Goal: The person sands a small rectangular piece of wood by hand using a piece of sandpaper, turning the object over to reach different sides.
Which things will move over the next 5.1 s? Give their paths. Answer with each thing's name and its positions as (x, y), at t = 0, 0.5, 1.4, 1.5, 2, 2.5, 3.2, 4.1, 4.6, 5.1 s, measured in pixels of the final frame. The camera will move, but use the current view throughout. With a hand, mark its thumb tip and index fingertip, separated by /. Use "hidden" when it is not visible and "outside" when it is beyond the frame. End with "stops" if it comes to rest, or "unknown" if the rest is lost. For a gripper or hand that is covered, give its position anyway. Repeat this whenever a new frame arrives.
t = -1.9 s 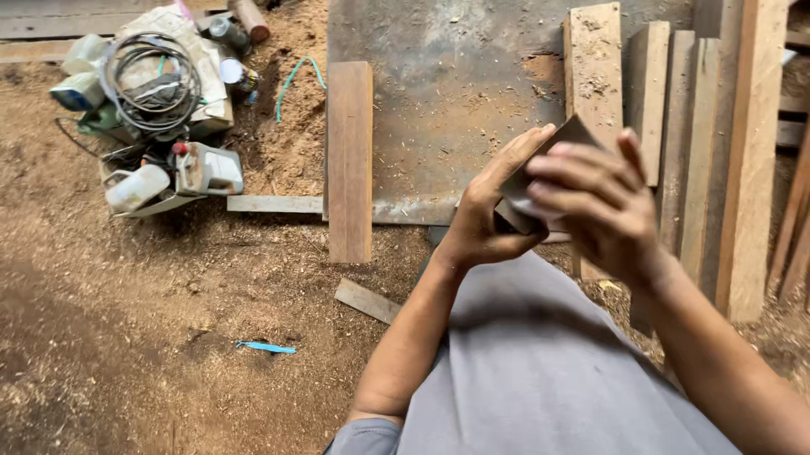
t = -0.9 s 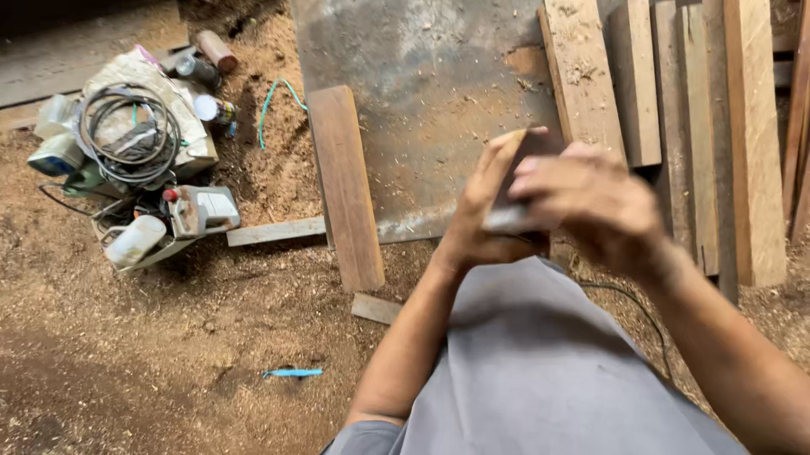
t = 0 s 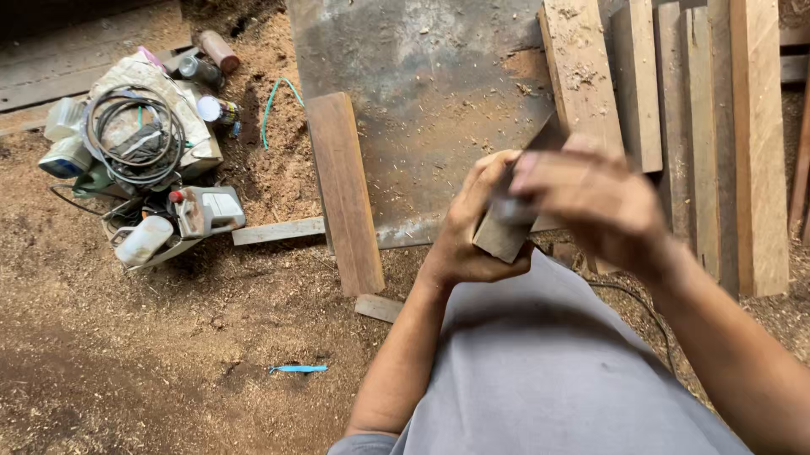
rectangular wood piece: (509, 225) (519, 199) (516, 217) (520, 201) (519, 232) (519, 226) (521, 219) (524, 191) (514, 221) (533, 190)
dark sandpaper sheet: (532, 171) (512, 238) (518, 221) (510, 242) (527, 208) (517, 203) (547, 169) (520, 219) (532, 192) (529, 226)
left hand: (532, 247)/(514, 152) (544, 245)/(516, 156) (544, 257)/(533, 161) (543, 252)/(536, 161) (551, 249)/(550, 178) (554, 271)/(554, 185) (540, 252)/(541, 161) (543, 249)/(532, 150) (548, 250)/(538, 164) (553, 254)/(545, 166)
right hand: (539, 201)/(515, 198) (519, 272)/(533, 275) (523, 246)/(536, 247) (521, 271)/(521, 275) (530, 241)/(545, 239) (526, 241)/(526, 241) (536, 216)/(544, 207) (518, 254)/(529, 257) (519, 233)/(535, 217) (504, 286)/(485, 244)

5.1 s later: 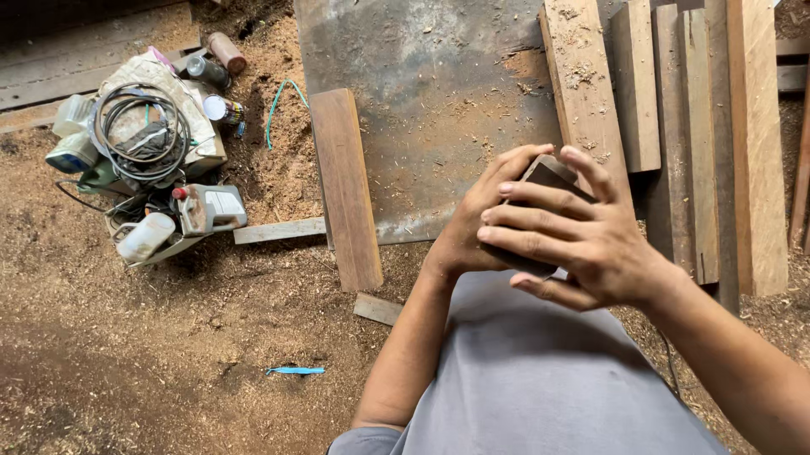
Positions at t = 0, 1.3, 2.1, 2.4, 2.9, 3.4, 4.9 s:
rectangular wood piece: (538, 183) (518, 209) (531, 191) (537, 185) (532, 196) (524, 213) (522, 196)
dark sandpaper sheet: (534, 217) (552, 181) (517, 236) (525, 225) (540, 205) (567, 160) (536, 191)
left hand: (557, 248)/(551, 158) (550, 235)/(537, 144) (548, 229)/(544, 168) (554, 241)/(539, 150) (549, 240)/(537, 151) (555, 240)/(535, 153) (553, 227)/(545, 149)
right hand: (508, 277)/(490, 235) (530, 226)/(512, 186) (506, 300)/(470, 265) (510, 282)/(483, 249) (514, 248)/(496, 201) (536, 207)/(507, 177) (539, 230)/(504, 204)

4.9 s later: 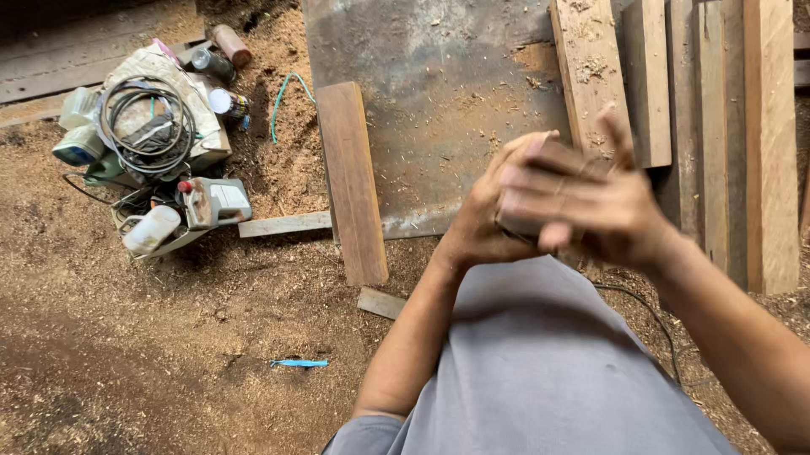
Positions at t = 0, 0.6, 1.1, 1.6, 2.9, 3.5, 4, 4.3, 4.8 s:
rectangular wood piece: (525, 196) (540, 203) (527, 194) (522, 204) (524, 207) (528, 220) (548, 207) (545, 207) (532, 214)
dark sandpaper sheet: (538, 192) (575, 153) (545, 199) (540, 209) (558, 196) (554, 225) (605, 164) (604, 166) (576, 185)
left hand: (556, 228)/(549, 149) (566, 235)/(553, 143) (563, 241)/(548, 138) (565, 236)/(551, 144) (556, 237)/(545, 140) (564, 250)/(561, 158) (566, 244)/(566, 151) (562, 247)/(567, 160) (547, 250)/(558, 159)
right hand: (540, 232)/(505, 204) (557, 202)/(538, 163) (542, 267)/(536, 244) (537, 260)/(549, 240) (538, 259)/(526, 235) (542, 290)/(532, 271) (559, 241)/(559, 215) (560, 245)/(553, 213) (552, 255)/(540, 230)

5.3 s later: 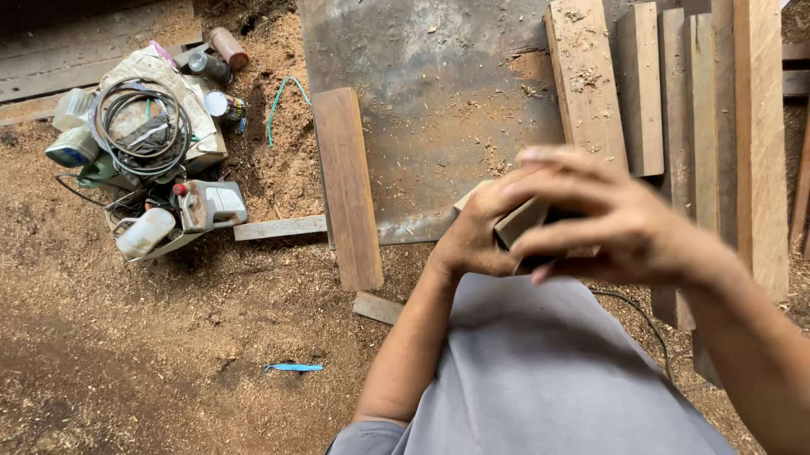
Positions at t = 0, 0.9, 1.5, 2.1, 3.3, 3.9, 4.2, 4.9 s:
rectangular wood piece: (524, 220) (528, 214) (532, 218) (531, 215) (549, 208) (539, 198) (538, 186) (538, 181)
dark sandpaper sheet: (547, 236) (550, 216) (561, 213) (565, 193) (597, 161) (535, 225) (523, 228) (535, 227)
left hand: (550, 249)/(566, 167) (554, 255)/(566, 171) (564, 262)/(567, 174) (560, 250)/(555, 162) (557, 247)/(551, 156) (559, 233)/(550, 161) (557, 233)/(543, 153) (564, 234)/(537, 148)
right hand: (540, 286)/(521, 254) (536, 263)/(524, 231) (537, 253)/(528, 219) (534, 230)/(528, 195) (577, 182)/(569, 135) (523, 247)/(510, 205) (515, 255)/(508, 210) (517, 251)/(510, 207)

